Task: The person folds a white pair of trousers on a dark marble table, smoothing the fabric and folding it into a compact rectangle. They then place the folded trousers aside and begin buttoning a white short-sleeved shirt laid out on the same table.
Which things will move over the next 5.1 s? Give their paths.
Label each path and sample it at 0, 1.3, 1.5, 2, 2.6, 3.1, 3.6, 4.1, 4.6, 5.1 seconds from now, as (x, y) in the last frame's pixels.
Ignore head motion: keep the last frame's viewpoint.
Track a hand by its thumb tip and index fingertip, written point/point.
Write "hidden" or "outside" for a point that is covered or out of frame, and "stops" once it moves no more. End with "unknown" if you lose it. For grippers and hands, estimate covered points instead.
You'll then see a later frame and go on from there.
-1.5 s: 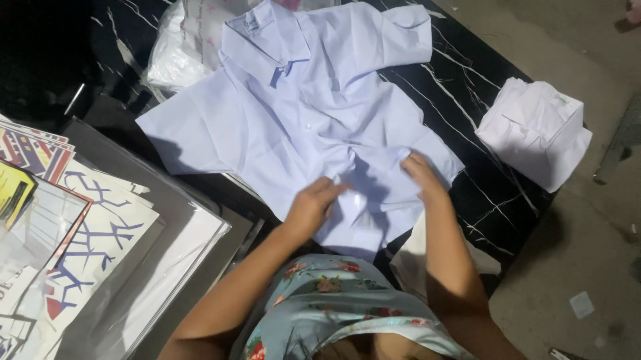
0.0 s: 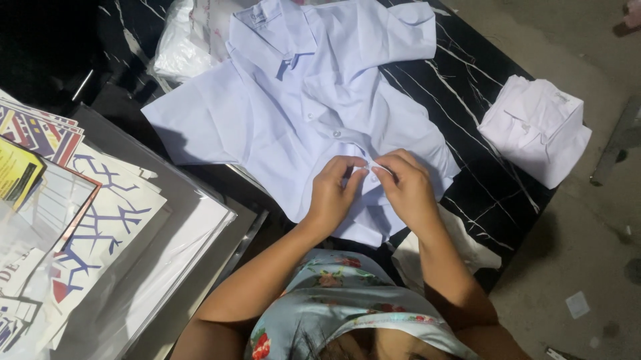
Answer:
left hand: (365, 171)/(362, 164) (360, 167)/(359, 159) (364, 168)/(358, 150) (371, 193)/(371, 177) (385, 208)/(391, 190) (386, 221)/(396, 201) (382, 206)/(380, 199) (360, 181)/(361, 173) (364, 170)/(362, 166) (364, 168)/(366, 160)
right hand: (376, 168)/(379, 163) (368, 168)/(369, 163) (376, 160)/(377, 159) (407, 144)/(405, 140) (396, 142)/(389, 139) (402, 158)/(396, 160) (383, 181)/(382, 173) (385, 163)/(389, 156) (377, 169)/(377, 162) (383, 166)/(375, 166)

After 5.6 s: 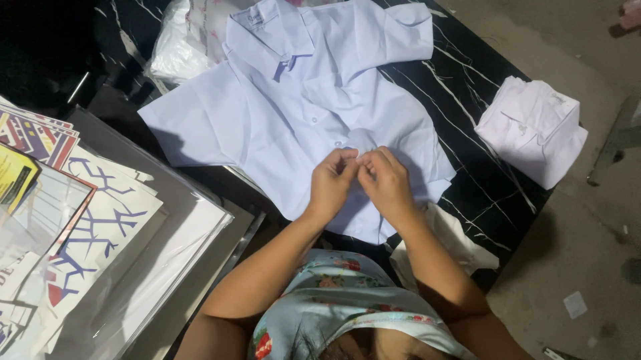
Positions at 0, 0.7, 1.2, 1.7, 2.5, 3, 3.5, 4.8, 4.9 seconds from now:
left hand: (359, 161)/(358, 153) (355, 154)/(356, 151) (360, 159)/(356, 147) (361, 166)/(360, 161) (356, 147)/(356, 151) (359, 153)/(360, 148) (383, 179)/(382, 162) (368, 161)/(369, 159) (370, 163)/(365, 149)
right hand: (362, 168)/(362, 162) (364, 162)/(369, 158) (366, 159)/(370, 155) (368, 159)/(372, 156) (352, 180)/(371, 150) (385, 158)/(385, 148) (400, 148)/(395, 143) (390, 152)/(387, 144) (390, 153)/(386, 146)

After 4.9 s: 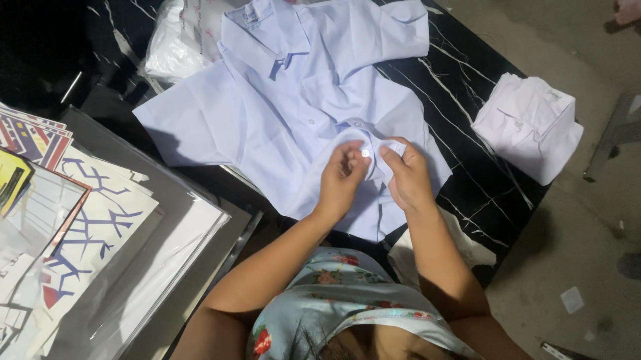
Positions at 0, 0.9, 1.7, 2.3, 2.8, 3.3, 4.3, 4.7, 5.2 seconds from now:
left hand: (365, 159)/(360, 146) (365, 161)/(361, 157) (365, 159)/(360, 160) (363, 162)/(360, 158) (361, 164)/(362, 159) (355, 164)/(356, 159) (362, 163)/(361, 157) (357, 163)/(352, 157) (358, 164)/(355, 158)
right hand: (385, 150)/(381, 142) (378, 155)/(373, 151) (381, 158)/(376, 152) (373, 162)/(371, 156) (367, 163)/(370, 157) (359, 166)/(365, 162) (368, 167)/(370, 161) (362, 170)/(365, 162) (363, 164)/(371, 155)

